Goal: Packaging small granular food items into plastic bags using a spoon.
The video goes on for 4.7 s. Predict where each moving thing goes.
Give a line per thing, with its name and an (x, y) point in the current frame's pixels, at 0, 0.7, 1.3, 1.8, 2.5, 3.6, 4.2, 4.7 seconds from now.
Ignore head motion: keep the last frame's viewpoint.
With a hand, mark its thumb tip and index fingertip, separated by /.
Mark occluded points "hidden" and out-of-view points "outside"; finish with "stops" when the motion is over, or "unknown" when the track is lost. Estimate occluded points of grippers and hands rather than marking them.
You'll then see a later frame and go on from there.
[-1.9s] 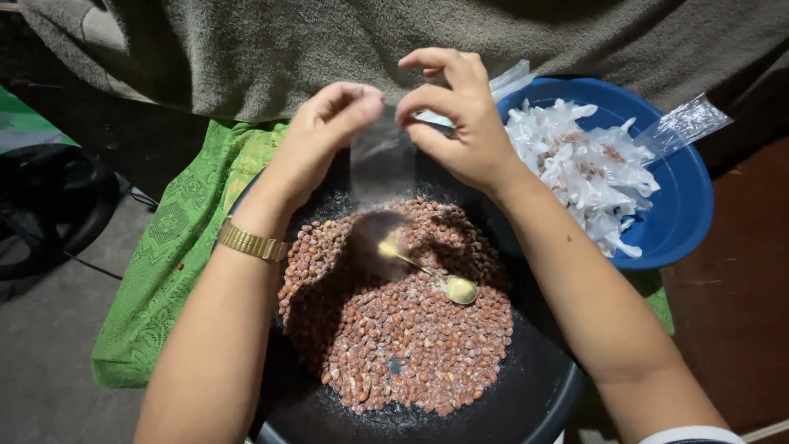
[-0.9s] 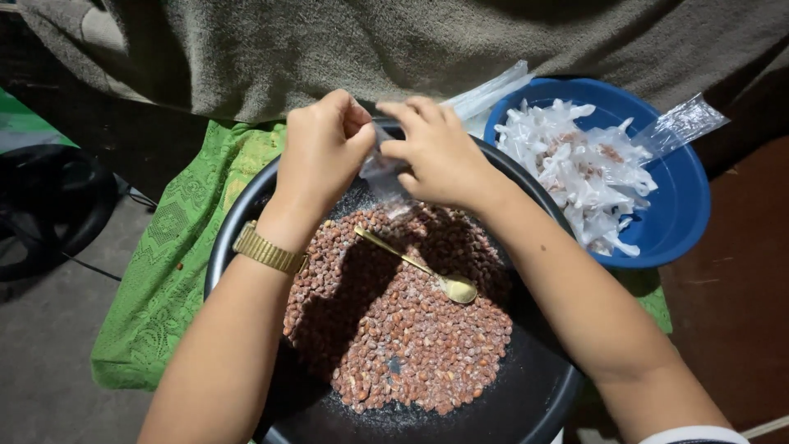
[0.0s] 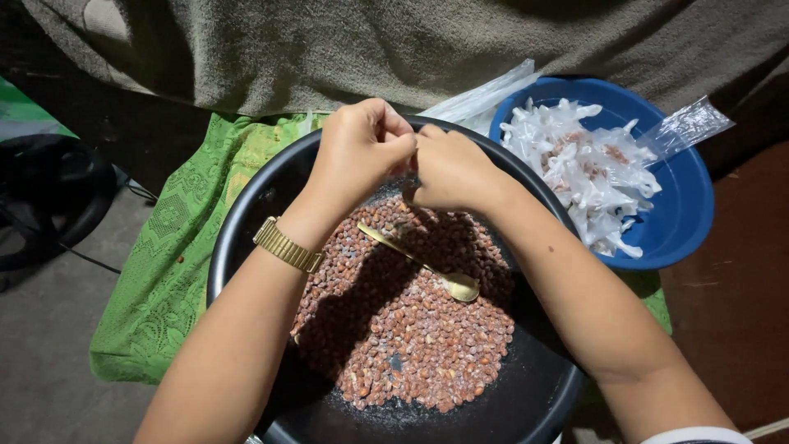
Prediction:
gold spoon: (429, 268) (429, 268) (429, 268) (429, 268) (416, 254) (393, 198) (482, 81) (484, 89)
small clear plastic bag: (407, 170) (371, 160) (362, 147) (322, 163) (329, 162) (326, 167) (323, 180) (335, 181)
left hand: (413, 143)/(411, 144) (373, 103)/(357, 84) (391, 138)/(392, 133) (359, 124)/(366, 109) (351, 98)/(371, 120) (334, 86)/(371, 134) (348, 112)/(368, 164) (362, 122)/(376, 167)
right hand: (420, 195)/(422, 178) (395, 144)/(394, 140) (415, 98)/(419, 97) (389, 231)/(397, 216) (379, 228)/(374, 219) (411, 121)/(403, 141) (586, 15)/(554, 37) (572, 13)/(542, 39)

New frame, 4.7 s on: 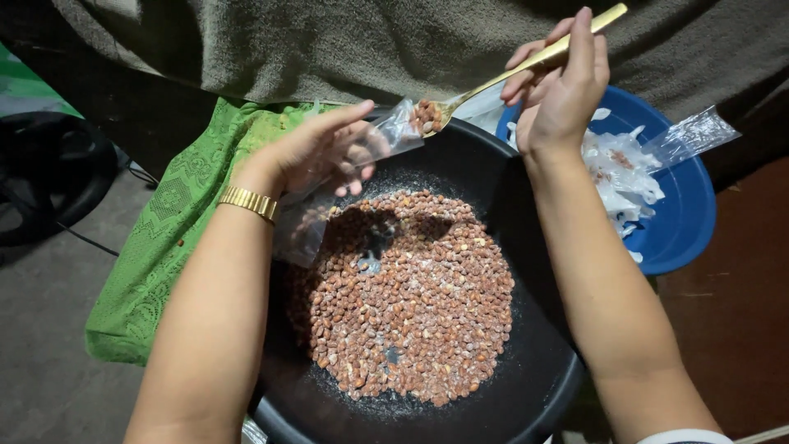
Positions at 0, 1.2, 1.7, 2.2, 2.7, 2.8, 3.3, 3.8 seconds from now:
gold spoon: (496, 81) (403, 225) (398, 231) stops
small clear plastic bag: (339, 170) (337, 178) (367, 175) (410, 130) (425, 117) (421, 120) (419, 141) (396, 138)
left hand: (369, 111)/(380, 159) (360, 90)/(389, 139) (370, 97)/(405, 158) (338, 63)/(383, 110) (331, 58)/(380, 99) (332, 57)/(380, 98) (442, 166)/(442, 166) (420, 137)/(391, 149)
right hand: (586, 11)/(554, 37) (394, 178)/(409, 172) (400, 122)/(399, 123) (427, 82)/(438, 101) (449, 65)/(457, 85) (433, 75)/(450, 98) (444, 62)/(440, 74) (419, 134)/(393, 115)

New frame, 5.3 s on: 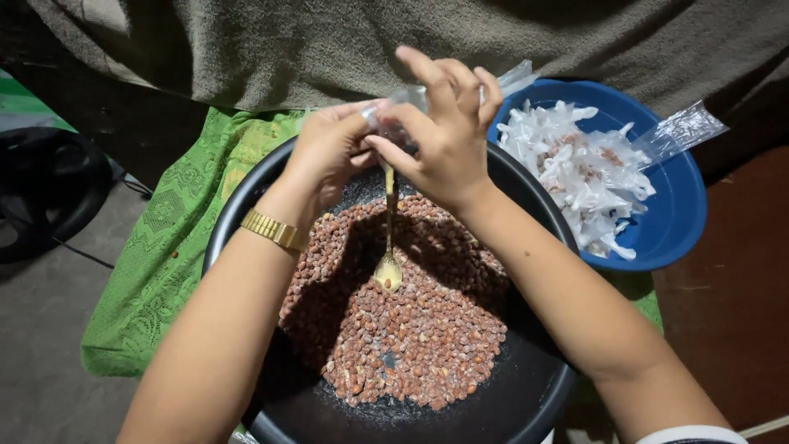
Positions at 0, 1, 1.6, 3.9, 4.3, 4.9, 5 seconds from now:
small clear plastic bag: (676, 134) (676, 134) (676, 134) (666, 131) (600, 20) (396, 106) (398, 131)
left hand: (387, 110)/(393, 107) (393, 105)/(378, 66) (378, 99)/(358, 66) (340, 156)/(305, 143) (342, 153)/(305, 143) (394, 129)/(380, 92) (388, 119)/(381, 95)
right hand: (370, 129)/(388, 122) (403, 112)/(402, 112) (399, 103)/(397, 103) (669, 134)/(680, 133) outside (412, 81)/(408, 65) (395, 106)/(411, 87)

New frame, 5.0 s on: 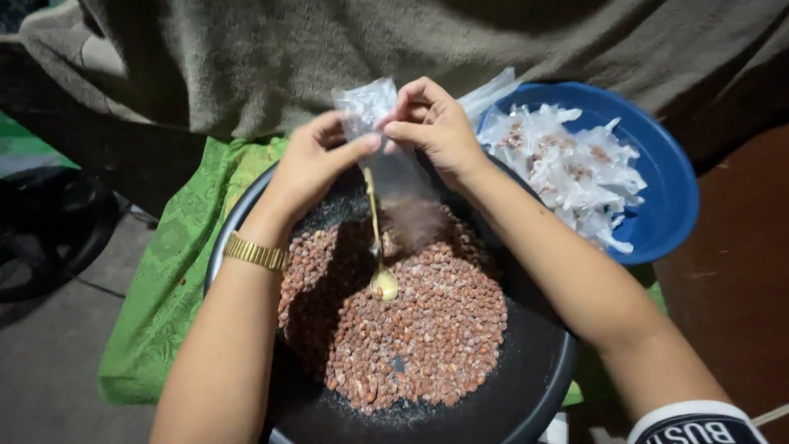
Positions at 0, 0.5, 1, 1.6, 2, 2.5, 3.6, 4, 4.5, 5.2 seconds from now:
gold spoon: (377, 242) (377, 243) (394, 230) (391, 229) (446, 135) (454, 132) (439, 137) (442, 132) (465, 108) (380, 213)
small clear plastic bag: (388, 154) (326, 164) (325, 185) (318, 185) (310, 196) (310, 200) (310, 208) (321, 213) (338, 215) (336, 212)
left hand: (378, 143)/(370, 120) (345, 126)/(335, 126) (368, 147)/(354, 156) (354, 163)/(359, 148) (354, 174)/(360, 179) (358, 182)/(361, 183) (369, 179)/(378, 191) (371, 194)/(368, 189) (363, 158)/(380, 153) (370, 155)/(370, 160)
right hand: (385, 129)/(399, 110) (364, 199)/(383, 209) (393, 150)/(392, 172) (408, 144)/(399, 169) (521, 74)/(492, 98) (533, 72)/(508, 95) (514, 69)/(489, 93) (525, 61)/(499, 82) (569, 66)/(535, 63) (411, 147)/(404, 156)

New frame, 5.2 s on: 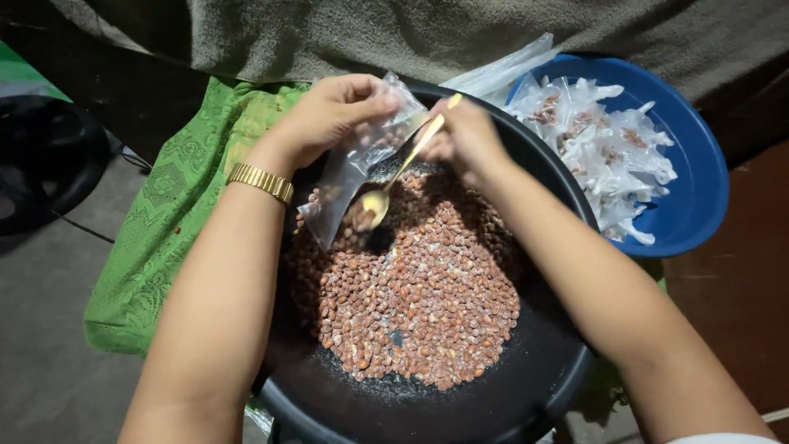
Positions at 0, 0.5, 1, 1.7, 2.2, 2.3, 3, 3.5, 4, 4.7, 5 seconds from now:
gold spoon: (397, 173) (498, 63) (488, 78) (518, 78) (420, 239) stops
small clear plastic bag: (357, 163) (350, 151) (355, 152) (364, 145) (398, 117) (413, 115) (407, 147) (424, 118) (412, 122) (434, 96) (428, 74)
left hand: (398, 105)/(397, 110) (393, 101)/(390, 115) (394, 119)/(391, 105) (384, 79)/(377, 79) (406, 73)/(406, 70) (423, 103)/(431, 62) (437, 161)/(411, 162) (420, 84)/(425, 78) (417, 98)/(422, 88) (427, 86)/(430, 90) (435, 91)/(432, 97)
right hand: (437, 105)/(427, 114) (607, 19)/(580, 34) (588, 16)/(562, 34) outside (410, 123)/(405, 127) (426, 100)/(416, 104) (440, 141)/(433, 141) (402, 123)/(387, 153) (424, 109)/(410, 106) (431, 85)/(438, 92) (438, 83)/(444, 85)

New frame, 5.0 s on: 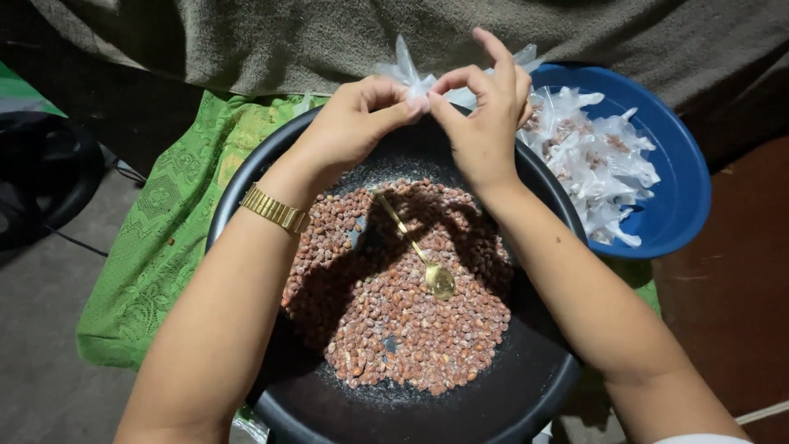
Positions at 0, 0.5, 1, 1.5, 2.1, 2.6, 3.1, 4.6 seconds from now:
small clear plastic bag: (415, 89) (402, 104) (418, 96) (508, 47) hidden hidden hidden hidden
bundle of empty plastic bags: (505, 70) (505, 70) (505, 70) (505, 70) (464, 89) (482, 74) (434, 98) (396, 97)
left hand: (423, 104)/(420, 110) (421, 99)/(417, 110) (417, 98)/(415, 89) (424, 106)/(390, 71) (349, 148)/(340, 101) (341, 118)/(338, 106) (342, 126)/(340, 113) (337, 140)/(337, 115)
right hand: (426, 97)/(432, 99) (421, 101)/(422, 102) (433, 86)/(433, 82) (543, 22)/(564, 19) (465, 75)/(459, 74) (430, 110)/(431, 100) (459, 118)/(463, 111) (455, 136)/(453, 136)

